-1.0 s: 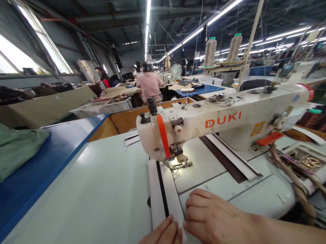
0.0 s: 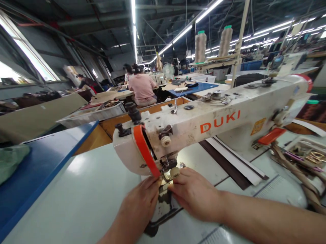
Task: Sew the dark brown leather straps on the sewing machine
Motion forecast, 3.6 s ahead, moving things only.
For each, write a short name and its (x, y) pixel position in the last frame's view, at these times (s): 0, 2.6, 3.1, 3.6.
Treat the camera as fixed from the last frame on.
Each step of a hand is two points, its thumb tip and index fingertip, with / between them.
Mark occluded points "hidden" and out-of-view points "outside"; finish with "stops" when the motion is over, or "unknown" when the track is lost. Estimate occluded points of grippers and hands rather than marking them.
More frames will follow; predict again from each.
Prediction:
right hand: (174, 194)/(174, 196) (168, 237)/outside outside outside

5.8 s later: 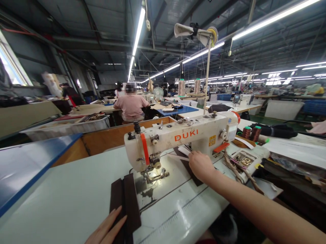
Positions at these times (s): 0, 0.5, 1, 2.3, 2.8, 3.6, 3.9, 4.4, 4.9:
dark brown leather zipper panel: hidden (118, 220) (123, 218) (145, 235) (152, 223) (151, 212) (152, 211) (153, 205) hidden
white-backed leather strap: hidden hidden hidden (138, 236) (143, 224) (145, 215) (145, 215) (146, 210) (147, 210)

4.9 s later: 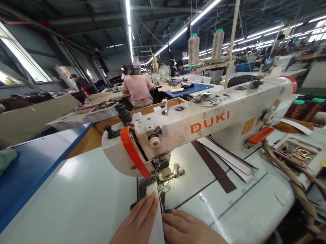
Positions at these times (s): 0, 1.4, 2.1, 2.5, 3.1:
white-backed leather strap: (157, 224) (157, 225) outside outside (163, 232)
right hand: outside/(156, 231) outside/(161, 239) outside outside (164, 223)/(170, 223)

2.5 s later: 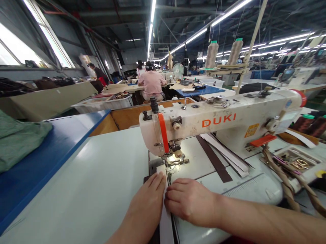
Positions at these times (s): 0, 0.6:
dark brown leather zipper panel: (156, 232) (159, 213)
white-backed leather strap: (165, 213) (167, 199)
left hand: (155, 193)/(167, 179) (159, 180)/(170, 170)
right hand: (167, 207)/(174, 209) (169, 193)/(173, 195)

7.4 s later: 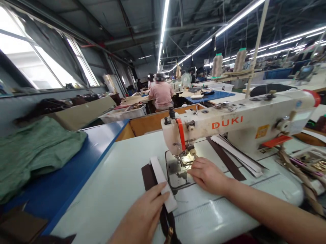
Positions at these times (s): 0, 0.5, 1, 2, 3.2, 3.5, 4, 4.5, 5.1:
dark brown leather zipper panel: (152, 184) (148, 232) (167, 203) (170, 182) (175, 204) (177, 212) (176, 212) (186, 208) (172, 196)
white-backed leather strap: (162, 183) (132, 228) (155, 215) (160, 181) (159, 178) (159, 177) (159, 175) (167, 176) (166, 173)
white-backed leather strap: hidden hidden hidden (231, 147) (179, 206) (167, 205) (167, 201) (179, 204) (180, 198)
left hand: (156, 205)/(171, 194) (156, 207)/(159, 201) (163, 192)/(163, 177) (167, 154)/(166, 151) unknown
right hand: (193, 174)/(188, 176) (197, 179)/(196, 184) outside/(159, 224) (230, 161)/(228, 159) (179, 175)/(176, 169) (180, 234)/(170, 201) (176, 216)/(176, 209) (181, 205)/(180, 195) (179, 211)/(179, 199)

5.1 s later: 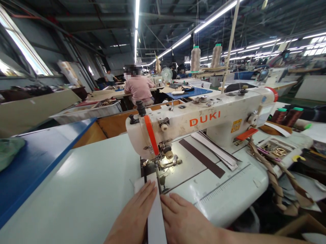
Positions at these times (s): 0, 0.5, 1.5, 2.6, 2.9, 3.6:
dark brown leather zipper panel: (146, 213) (145, 188) (146, 182) (152, 222) (157, 209) (157, 213)
white-backed leather strap: (139, 186) (140, 185) (141, 184) (142, 181) (145, 173) (151, 224)
white-backed leather strap: (155, 214) (156, 205) (155, 203) (159, 214) (163, 204) (164, 209)
left hand: (143, 206)/(159, 190) (143, 208)/(158, 187) (142, 207)/(161, 185) (152, 196)/(161, 182) (157, 185)/(163, 174) (158, 184)/(163, 173)
right hand: (153, 232)/(154, 215) (156, 226)/(156, 220) (155, 226)/(154, 217) (161, 209)/(167, 209) (162, 195)/(170, 197) (162, 193)/(169, 195)

